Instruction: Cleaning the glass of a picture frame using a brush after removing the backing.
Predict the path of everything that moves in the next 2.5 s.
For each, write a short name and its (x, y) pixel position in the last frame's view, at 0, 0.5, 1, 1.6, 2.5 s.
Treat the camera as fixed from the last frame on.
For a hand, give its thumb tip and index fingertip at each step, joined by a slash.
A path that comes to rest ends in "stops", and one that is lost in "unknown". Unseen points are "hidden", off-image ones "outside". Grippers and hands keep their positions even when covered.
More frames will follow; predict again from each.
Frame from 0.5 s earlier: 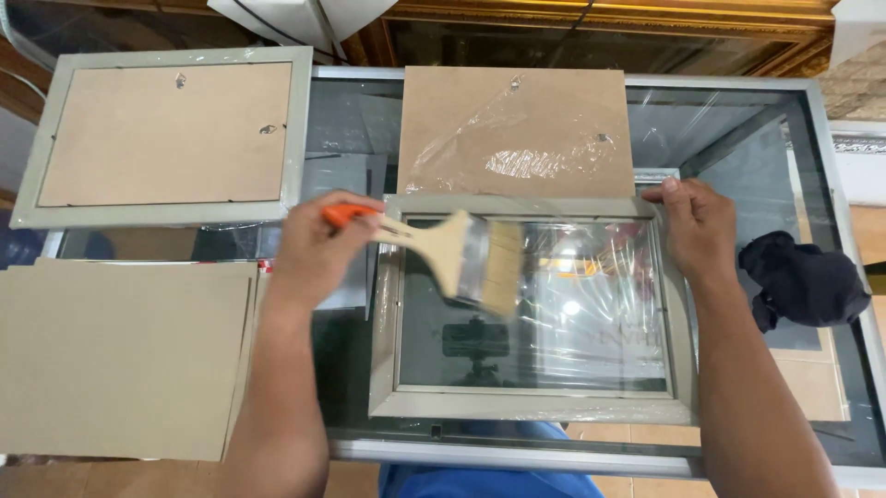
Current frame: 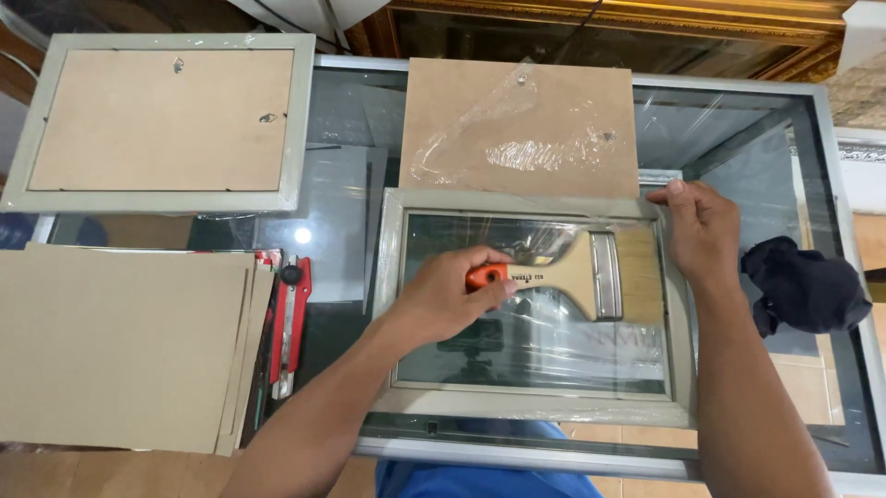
wide paintbrush with orange-tipped handle: (573, 275) (449, 240) (480, 264) (409, 244) (403, 241)
left hand: (502, 286)/(505, 262) (377, 201)/(382, 192) (384, 209)/(387, 209) (368, 230)/(351, 197) (333, 211)/(337, 203)

